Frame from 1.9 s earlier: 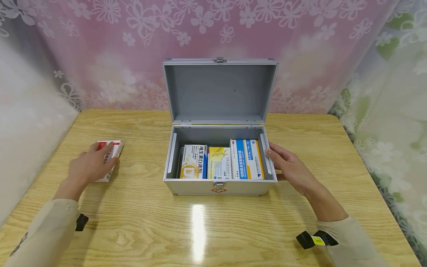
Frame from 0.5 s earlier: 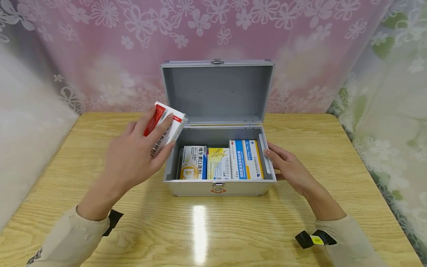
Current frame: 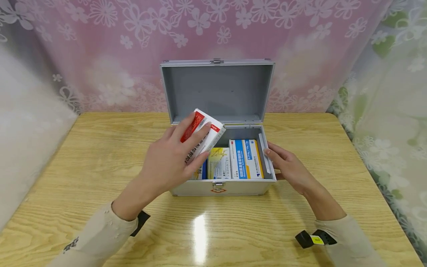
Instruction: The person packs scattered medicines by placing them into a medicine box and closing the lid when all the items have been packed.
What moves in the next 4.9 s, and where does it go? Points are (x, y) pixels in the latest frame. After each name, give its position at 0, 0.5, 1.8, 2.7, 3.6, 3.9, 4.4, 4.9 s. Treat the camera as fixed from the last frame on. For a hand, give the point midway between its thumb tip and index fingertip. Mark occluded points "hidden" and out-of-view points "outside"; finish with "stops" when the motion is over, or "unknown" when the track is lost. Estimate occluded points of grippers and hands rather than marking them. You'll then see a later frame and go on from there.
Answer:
red and white medicine carton: (198, 139) (210, 146) (210, 153) (203, 156) (194, 159) stops
left hand: (213, 141) (223, 144) (222, 153) (216, 150) (208, 150) (209, 152) (206, 148) (204, 148)

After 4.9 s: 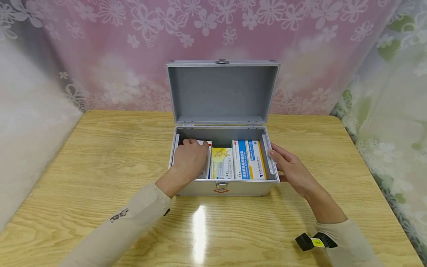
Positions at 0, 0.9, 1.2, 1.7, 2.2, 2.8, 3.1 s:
left hand: (208, 148) (178, 113) (167, 106) (164, 84) (173, 57) (180, 62) (180, 63)
right hand: (274, 146) (283, 138) (293, 125) (300, 95) (292, 65) (274, 59) (273, 62)

